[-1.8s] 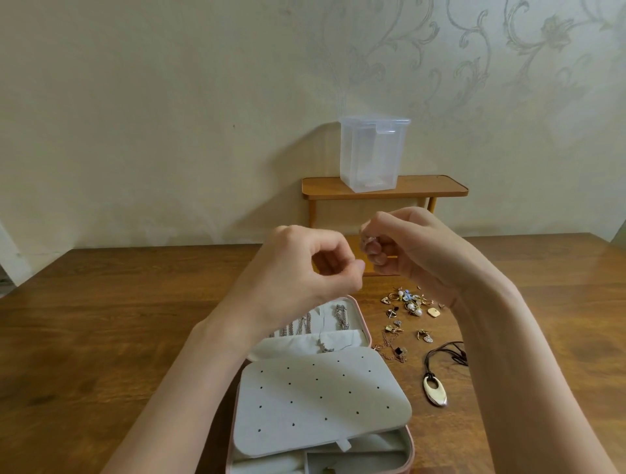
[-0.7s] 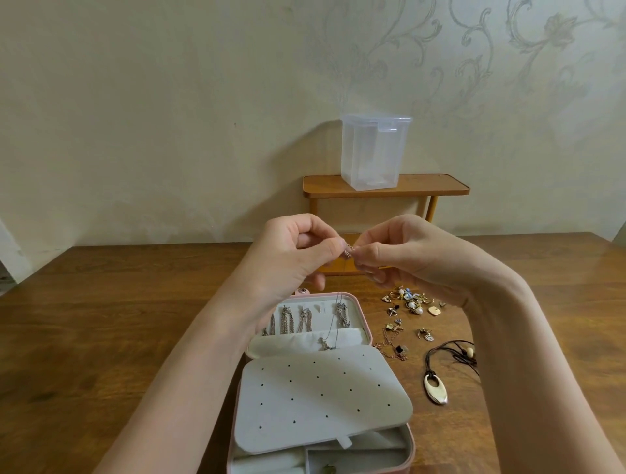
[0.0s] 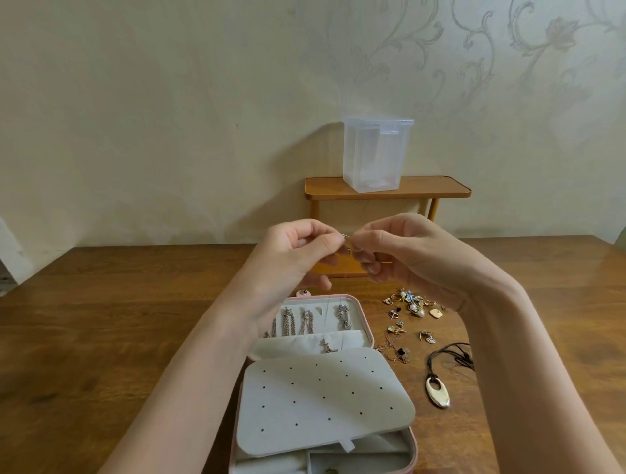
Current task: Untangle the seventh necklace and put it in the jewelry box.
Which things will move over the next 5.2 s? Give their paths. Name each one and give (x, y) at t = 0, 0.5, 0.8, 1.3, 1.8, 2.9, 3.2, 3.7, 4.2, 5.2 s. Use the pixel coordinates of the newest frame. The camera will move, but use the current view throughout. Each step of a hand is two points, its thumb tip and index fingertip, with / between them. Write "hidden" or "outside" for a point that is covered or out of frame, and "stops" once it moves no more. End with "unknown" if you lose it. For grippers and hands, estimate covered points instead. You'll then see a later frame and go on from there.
thin silver necklace with antler pendant: (338, 295) (344, 293) (341, 298) (343, 293) (343, 294) (334, 297) (339, 299) (334, 311) (329, 307) (322, 302)
left hand: (341, 239)/(349, 245) (337, 230)/(340, 220) (367, 252)/(359, 235) (352, 249)/(346, 236) (350, 242)/(353, 240) (333, 238)/(341, 248) (337, 246)/(343, 254) (345, 267)/(345, 292) (352, 254)/(345, 271) (336, 240)/(342, 256)
right hand: (347, 244)/(343, 261) (359, 242)/(355, 258) (355, 241)/(346, 257) (358, 237)/(354, 257) (354, 238)/(349, 256) (335, 247)/(336, 247) (330, 259)/(335, 260) (343, 274)/(347, 285) (358, 265)/(358, 271) (341, 258)/(336, 264)

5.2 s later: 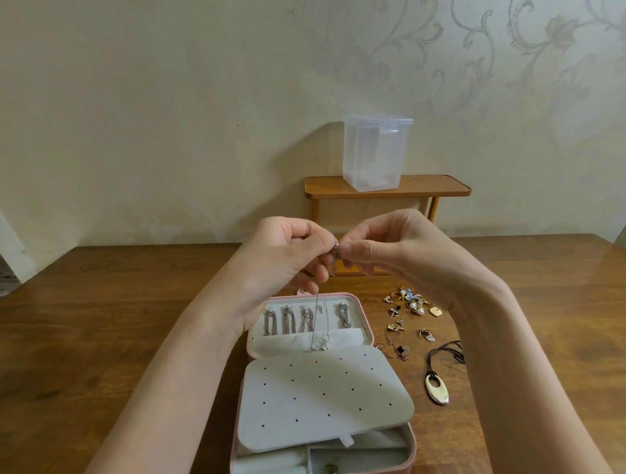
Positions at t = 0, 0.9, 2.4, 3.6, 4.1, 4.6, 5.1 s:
thin silver necklace with antler pendant: (322, 300) (321, 297) (341, 301) (332, 305) (334, 297) (332, 297) (327, 309)
left hand: (336, 239)/(341, 255) (337, 244)/(344, 248) (352, 249)/(351, 251) (346, 263)/(336, 263) (341, 252)/(339, 253) (331, 246)/(333, 247) (332, 270)/(327, 277)
right hand: (340, 256)/(336, 263) (346, 247)/(340, 257) (341, 246)/(340, 264) (331, 256)/(331, 273) (340, 245)/(351, 261) (332, 253)/(332, 245) (324, 284)/(326, 280)

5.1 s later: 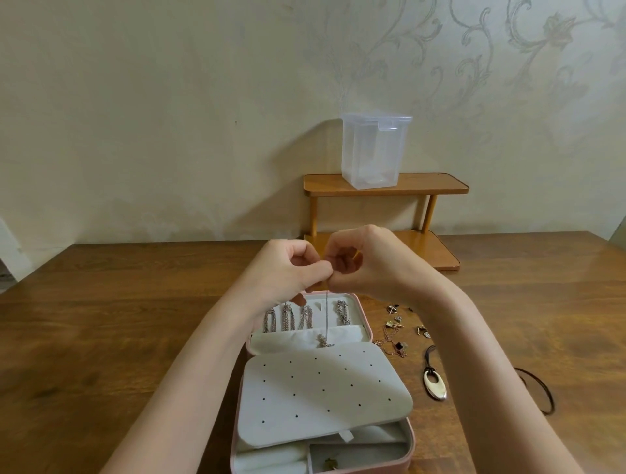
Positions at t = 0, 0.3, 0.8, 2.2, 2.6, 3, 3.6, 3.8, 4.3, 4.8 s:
thin silver necklace with antler pendant: (327, 306) (324, 312) (328, 301) (328, 309) (333, 308) (338, 312) (340, 299) (339, 301) (341, 302) (343, 297)
left hand: (331, 267)/(326, 274) (335, 265)/(322, 283) (323, 256)/(323, 261) (332, 276)/(332, 284) (337, 277)/(333, 282) (336, 272)/(329, 280) (338, 247)/(345, 248) (345, 257)/(353, 254) (344, 267)/(350, 274) (331, 245)/(336, 251)
right hand: (324, 281)/(326, 277) (322, 286)/(325, 281) (333, 249)/(333, 239) (323, 279)/(325, 251) (332, 274)/(334, 250) (338, 276)/(338, 252) (342, 263)/(346, 237) (341, 262)/(347, 238) (340, 264)/(346, 240) (345, 258)/(353, 233)

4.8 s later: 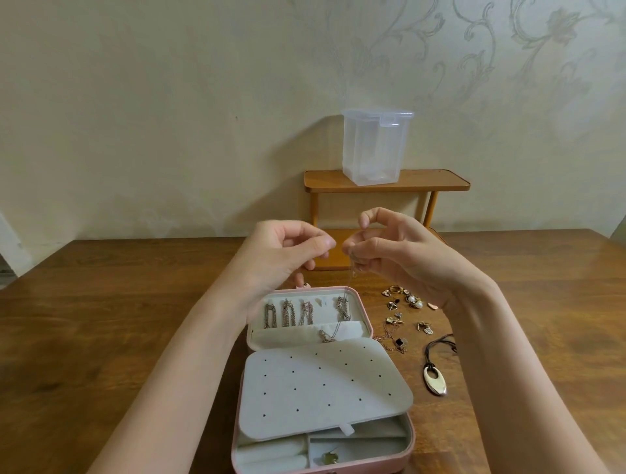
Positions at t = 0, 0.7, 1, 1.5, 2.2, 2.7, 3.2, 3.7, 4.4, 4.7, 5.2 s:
thin silver necklace with antler pendant: (344, 292) (340, 298) (327, 297) (334, 294) (333, 298) (329, 295) (331, 291) (331, 291) (335, 301) (328, 299) (328, 303)
left hand: (333, 240)/(337, 247) (344, 257)/(347, 262) (329, 253)/(328, 260) (335, 244)/(338, 242) (346, 248)/(351, 258) (329, 238)/(335, 253) (334, 235)/(340, 246) (336, 235)/(342, 246) (349, 255)/(339, 252) (346, 252)/(329, 226) (353, 258)/(340, 232)
right hand: (346, 253)/(355, 228) (341, 259)/(346, 235) (339, 253)/(349, 231) (354, 247)/(357, 222) (352, 251)/(353, 225) (354, 254)/(357, 228) (341, 238)/(337, 241) (337, 239)/(333, 241) (347, 254)/(359, 257) (343, 258)/(346, 259) (342, 250)/(344, 260)

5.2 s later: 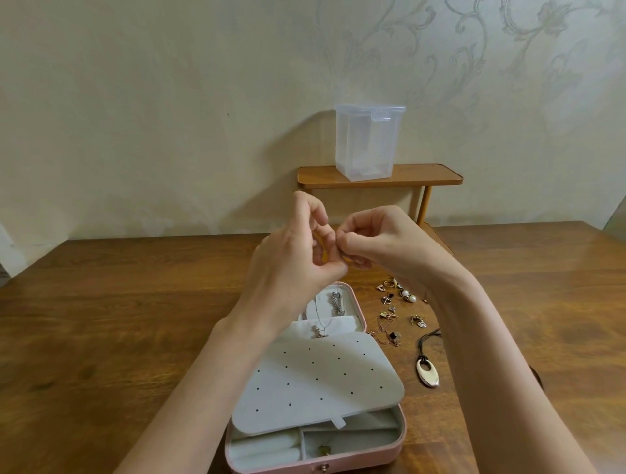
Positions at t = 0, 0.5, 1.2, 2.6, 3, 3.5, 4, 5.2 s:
thin silver necklace with antler pendant: (319, 298) (319, 281) (328, 285) (323, 287) (322, 294) (323, 299) (331, 309) (340, 317)
left hand: (344, 253)/(329, 227) (325, 212)/(294, 187) (344, 225)/(305, 194) (330, 213)/(294, 191) (326, 232)/(295, 214) (324, 235)/(294, 217) (332, 257)/(314, 235) (340, 270)/(332, 270)
right hand: (333, 245)/(335, 255) (323, 229)/(317, 222) (332, 226)/(339, 221) (322, 224)/(329, 189) (322, 240)/(324, 209) (319, 250)/(322, 208) (325, 269)/(327, 237) (335, 274)/(340, 238)

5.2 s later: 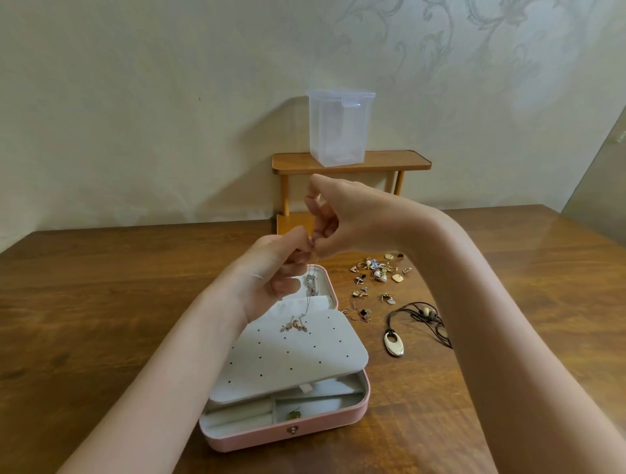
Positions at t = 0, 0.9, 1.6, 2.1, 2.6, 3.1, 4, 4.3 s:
thin silver necklace with antler pendant: (308, 293) (324, 306) (326, 301) (315, 297) (322, 298) (316, 298) (314, 300) (308, 298)
left hand: (309, 250)/(300, 249) (326, 265)/(330, 272) (332, 258)/(334, 260) (313, 245)/(321, 252) (320, 245)/(327, 247) (322, 252)/(317, 260) (307, 250)/(297, 237) (306, 247)/(297, 249)
right hand: (302, 253)/(307, 218) (316, 272)/(308, 260) (320, 248)/(322, 256) (318, 243)/(321, 254) (329, 239)/(343, 251) (328, 250)/(348, 264) (317, 254)/(336, 263) (324, 263)/(349, 270)

